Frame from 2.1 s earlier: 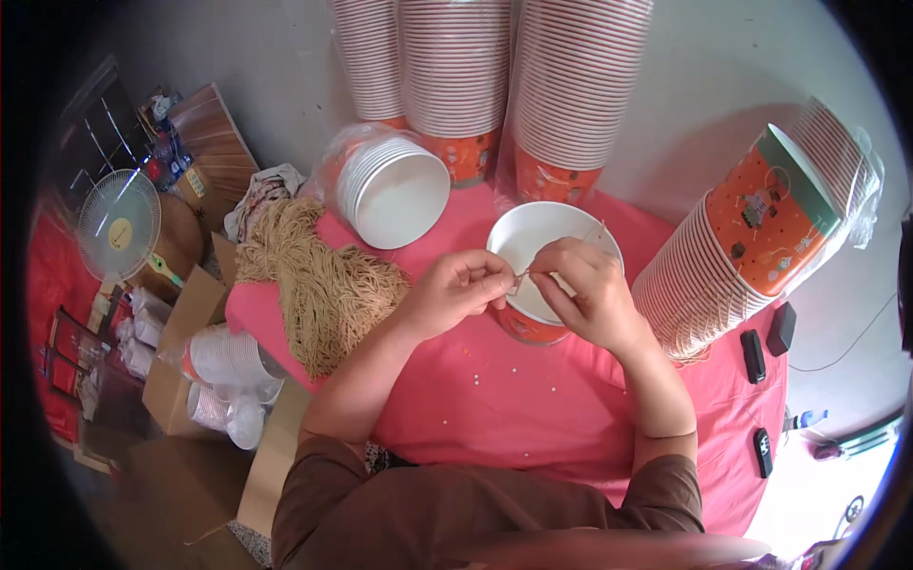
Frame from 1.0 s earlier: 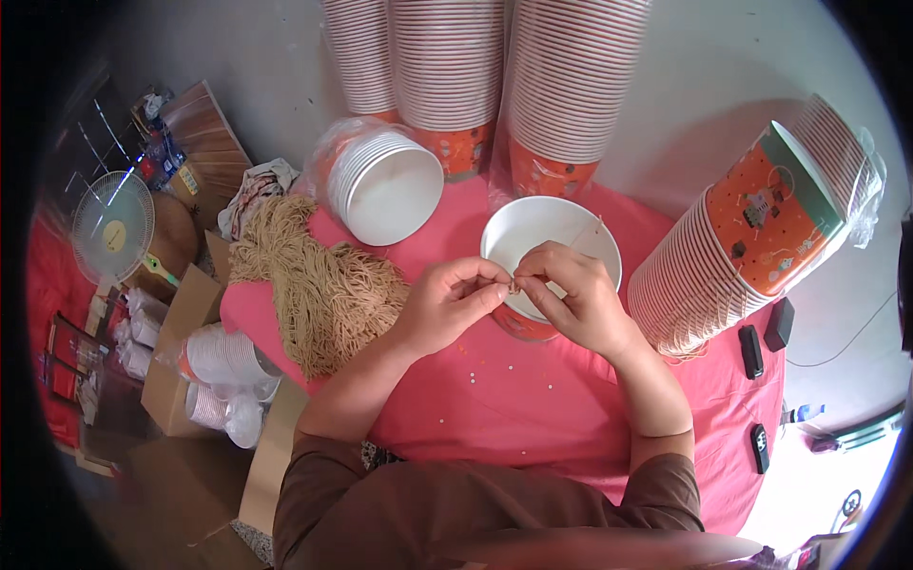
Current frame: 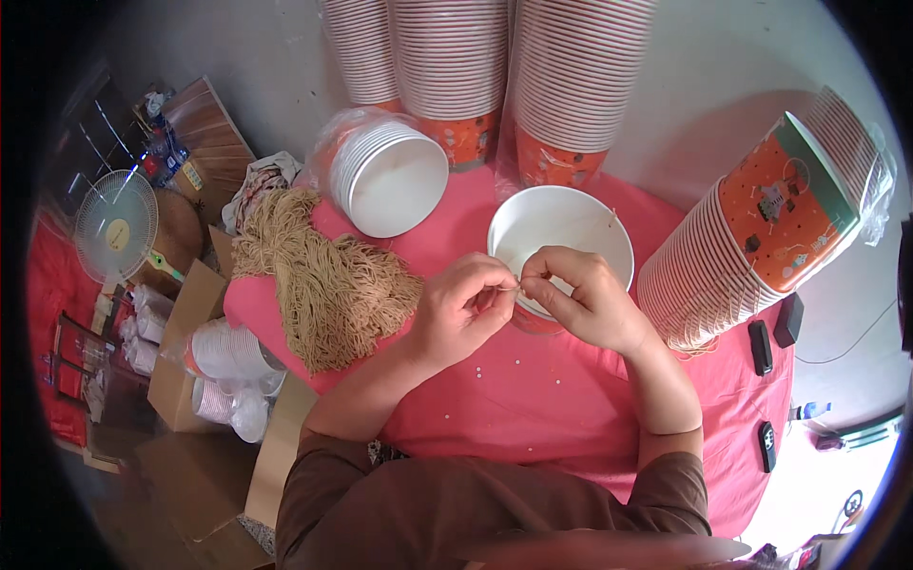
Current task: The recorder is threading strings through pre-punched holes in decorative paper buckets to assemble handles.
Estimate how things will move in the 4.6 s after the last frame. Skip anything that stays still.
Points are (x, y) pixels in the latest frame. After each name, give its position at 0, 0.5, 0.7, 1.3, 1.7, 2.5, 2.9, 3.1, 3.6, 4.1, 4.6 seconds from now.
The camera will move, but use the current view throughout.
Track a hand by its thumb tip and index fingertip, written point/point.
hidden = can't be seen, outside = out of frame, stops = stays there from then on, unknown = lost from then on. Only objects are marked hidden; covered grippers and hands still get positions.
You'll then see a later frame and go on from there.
left hand: (511, 291)/(510, 285) (510, 294)/(508, 289) (501, 286)/(501, 277) (496, 280)/(502, 285) (494, 285)/(503, 288) (506, 295)/(512, 292) (509, 294)/(509, 288) (508, 293)/(507, 284) (499, 289)/(497, 282) (497, 282)/(498, 271) (502, 293)/(499, 287)
right hand: (531, 284)/(530, 282) (527, 287)/(536, 283) (521, 293)/(527, 270) (525, 293)/(518, 278) (522, 305)/(523, 283) (530, 299)/(529, 290) (529, 300)/(534, 291) (529, 300)/(538, 294) (533, 298)/(545, 292) (544, 293)/(548, 282) (531, 313)/(531, 294)

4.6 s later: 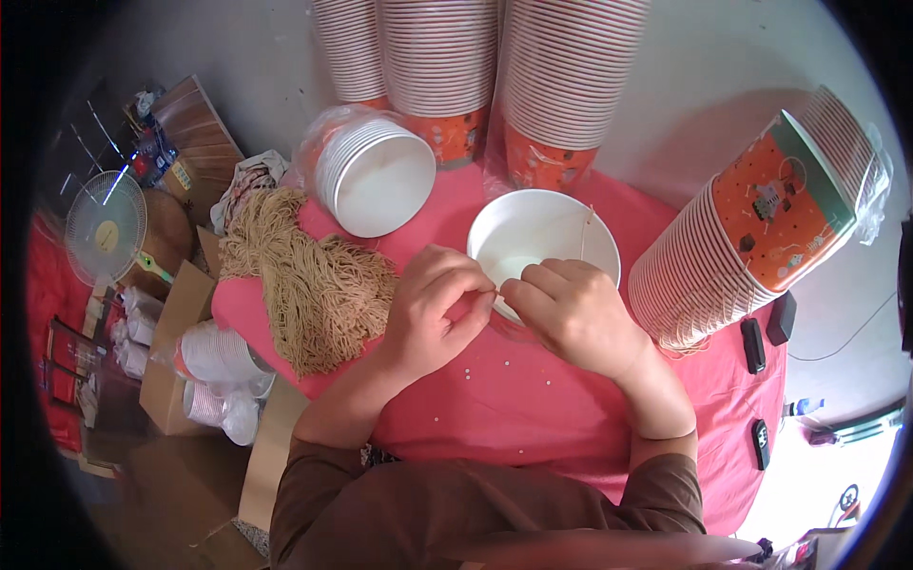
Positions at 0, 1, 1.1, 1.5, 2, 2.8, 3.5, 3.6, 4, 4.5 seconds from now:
orange Halloween paper bucket: (544, 255) (544, 255) (544, 255) (544, 255) (541, 267) (523, 317) (679, 193) (798, 151) (837, 159) (791, 185)
tan twine string: (498, 292) (550, 265) (550, 265) (553, 264) (553, 262) (539, 286) hidden hidden hidden hidden
left hand: (490, 294)/(487, 288) (486, 295)/(485, 287) (485, 294)/(485, 286) (492, 303)/(492, 295) (492, 308)/(487, 300) (461, 294)/(455, 263) (476, 276)/(475, 263) (483, 278)/(482, 268) stops
right hand: (521, 314)/(520, 296) (612, 235)/(621, 227) (612, 235)/(621, 227) (608, 235)/(618, 229) (617, 224)/(623, 216) (619, 346)/(608, 312) (818, 198)/(819, 152) (873, 201)/(883, 167) unknown

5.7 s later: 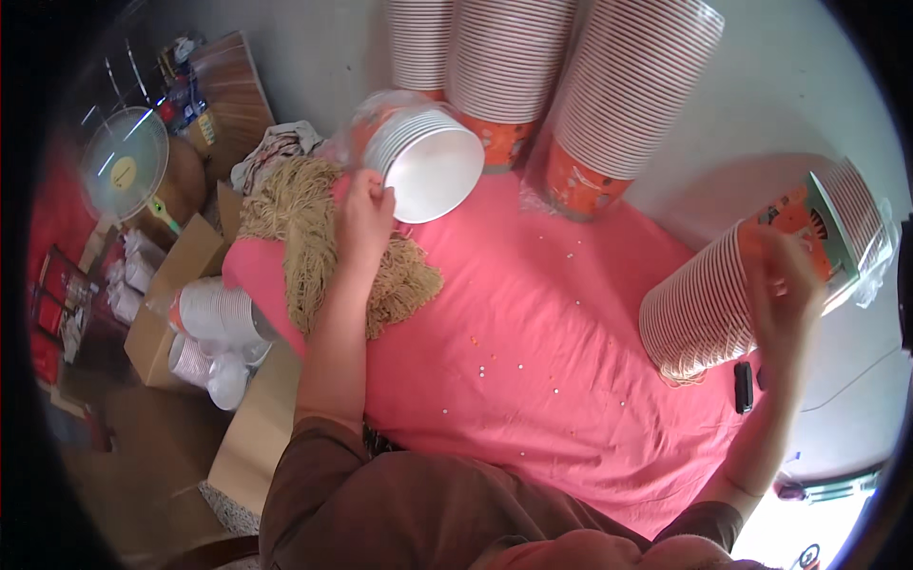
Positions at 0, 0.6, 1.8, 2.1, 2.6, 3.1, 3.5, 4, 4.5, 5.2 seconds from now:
orange Halloween paper bucket: (432, 175) (464, 188) (550, 248) (580, 282) stops
tan twine string: hidden hidden hidden hidden hidden hidden (398, 231) (519, 347) (523, 337) (534, 353)
left hand: (390, 191)/(379, 184) (420, 207)/(413, 198) (490, 248)/(490, 208) (510, 272)/(518, 243) (397, 248)/(401, 243) (415, 259)/(418, 252) (395, 236)/(394, 231) (507, 339)/(507, 334) (516, 341)/(517, 336) (526, 360)/(524, 351)
right hand: (756, 256)/(756, 234) (528, 300)/(536, 287) (562, 299)/(561, 284) (537, 333)/(552, 330) (529, 329)/(552, 331) (537, 330)/(553, 330) (528, 331)/(551, 332) (530, 335)/(553, 330) (541, 342)/(543, 318) (542, 362)/(544, 341)

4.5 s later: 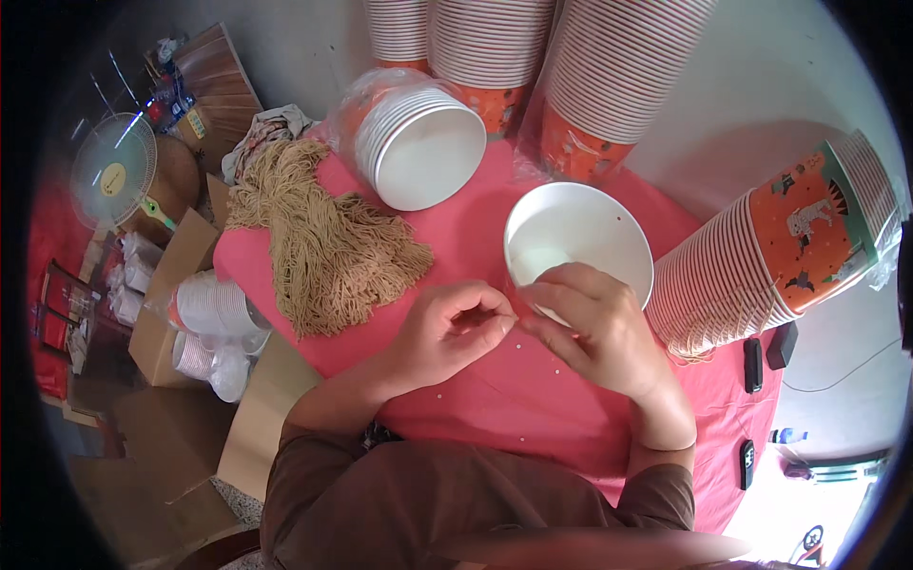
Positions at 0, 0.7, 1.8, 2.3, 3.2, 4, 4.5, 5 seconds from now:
tan twine string: (514, 318) (526, 335) (532, 302) (571, 280) (553, 312) (562, 310) (553, 288) (557, 287)
left hand: (507, 322)/(508, 317) (518, 343)/(516, 334) (523, 311)/(512, 308) (512, 311)/(503, 290) (486, 304)/(505, 287) (526, 261)/(529, 255) (524, 282)/(529, 271) (518, 271)/(522, 270)
right hand: (533, 324)/(533, 297) (536, 345)/(535, 323) (545, 301)/(539, 297) (657, 253)/(656, 242) (614, 331)/(623, 303) (582, 326)/(581, 319) (573, 299)/(573, 295) (569, 277)/(574, 261)

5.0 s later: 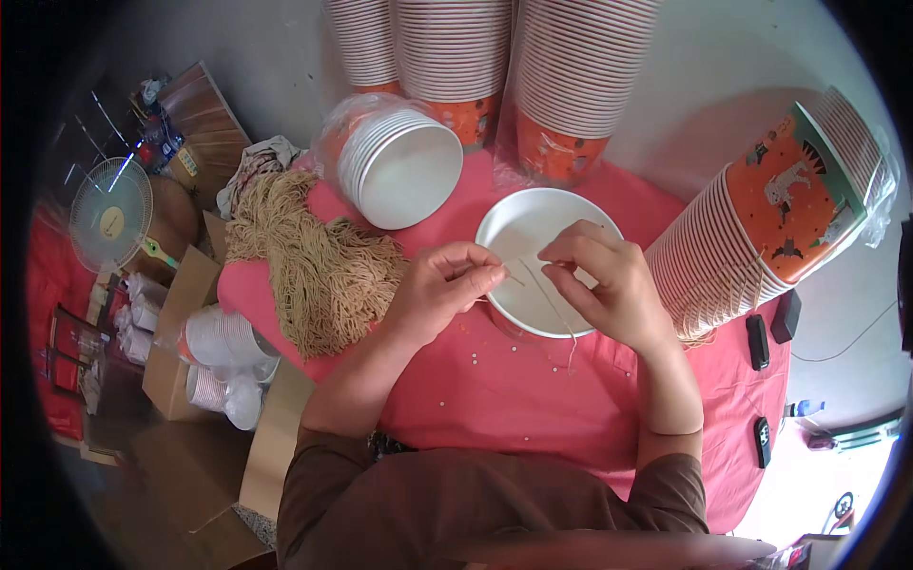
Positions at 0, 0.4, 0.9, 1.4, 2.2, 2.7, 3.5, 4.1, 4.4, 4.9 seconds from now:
tan twine string: (539, 285) (519, 271) (535, 304) (530, 314) (522, 316) (524, 318) (520, 313) (521, 308) stops
left hand: (499, 274)/(504, 272) (499, 274)/(506, 274) (500, 295)/(506, 296) (504, 290)/(511, 296) (509, 301)/(508, 294) (513, 302)/(511, 292) (498, 283)/(500, 284) (497, 280)/(502, 281) (492, 276)/(505, 279) (507, 296)/(513, 288)
right hand: (548, 274)/(550, 258) (534, 293)/(538, 278) (536, 292)/(541, 279) (521, 293)/(529, 284) (527, 291)/(529, 289) (523, 297)/(540, 317) (515, 300)/(512, 278) (519, 307)/(510, 277) (523, 303)/(516, 275) (529, 293)/(527, 278)

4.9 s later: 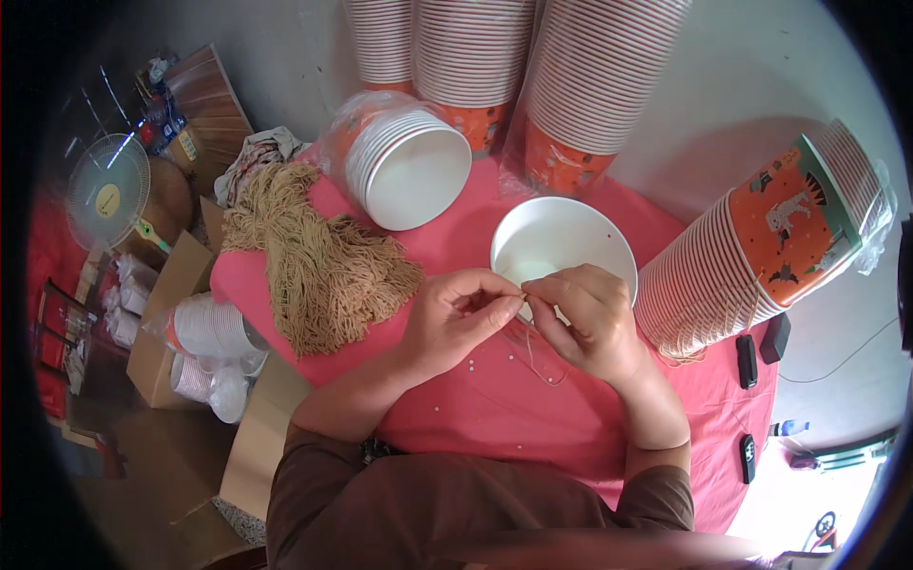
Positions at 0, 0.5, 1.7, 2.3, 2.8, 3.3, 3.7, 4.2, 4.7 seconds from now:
tan twine string: (526, 316) (529, 318) (537, 311) (536, 304) (536, 291) (530, 299) (566, 278) (589, 275) (567, 269)
left hand: (512, 305)/(519, 298) (510, 301)/(516, 294) (515, 299)/(519, 289) (508, 290)/(508, 282) (504, 283)/(505, 271) (514, 296)/(515, 288) (500, 300)/(495, 294) (496, 295)/(494, 290) (512, 309)/(514, 284)
right hand: (535, 304)/(534, 290) (534, 304)/(539, 295) (544, 304)/(553, 298) (550, 304)/(558, 293) (546, 305)/(555, 295) (534, 311)/(544, 312) (609, 260)/(591, 280) (641, 257)/(623, 278) (621, 275)/(610, 254)

